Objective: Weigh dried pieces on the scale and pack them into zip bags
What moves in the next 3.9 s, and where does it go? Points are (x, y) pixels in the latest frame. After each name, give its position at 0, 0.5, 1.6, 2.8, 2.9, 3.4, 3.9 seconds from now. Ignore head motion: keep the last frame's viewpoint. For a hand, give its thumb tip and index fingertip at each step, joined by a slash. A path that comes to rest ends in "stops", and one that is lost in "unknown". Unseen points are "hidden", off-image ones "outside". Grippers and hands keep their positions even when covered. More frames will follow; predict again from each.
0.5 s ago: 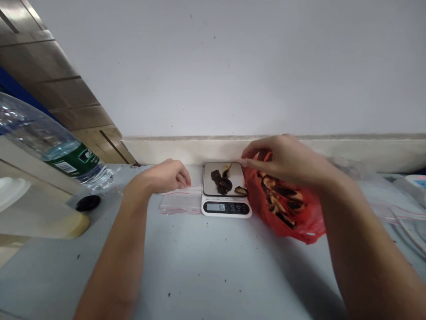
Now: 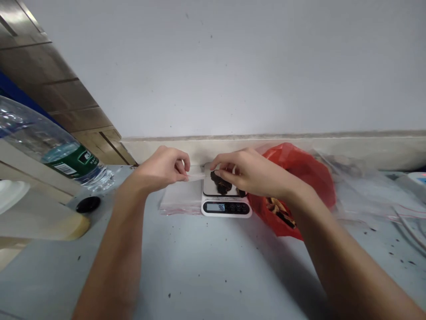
small clear zip bag: (194, 180) (195, 174) (218, 165) (194, 177) (194, 177) (200, 183) (193, 171)
dark curled dried piece: (221, 183) (221, 183) hidden (219, 181) (222, 181) (218, 177) (199, 169)
left hand: (188, 180)/(184, 176) (203, 180)/(188, 164) (238, 198)/(221, 136) (204, 202)/(196, 165) (203, 201)/(194, 166) (206, 211)/(204, 172) (207, 198)/(206, 162)
right hand: (223, 173)/(212, 178) (215, 169)/(197, 172) (223, 169)/(215, 168) (225, 182)/(224, 175) (223, 193)/(220, 182) (227, 177)/(222, 178) (214, 169)/(205, 171)

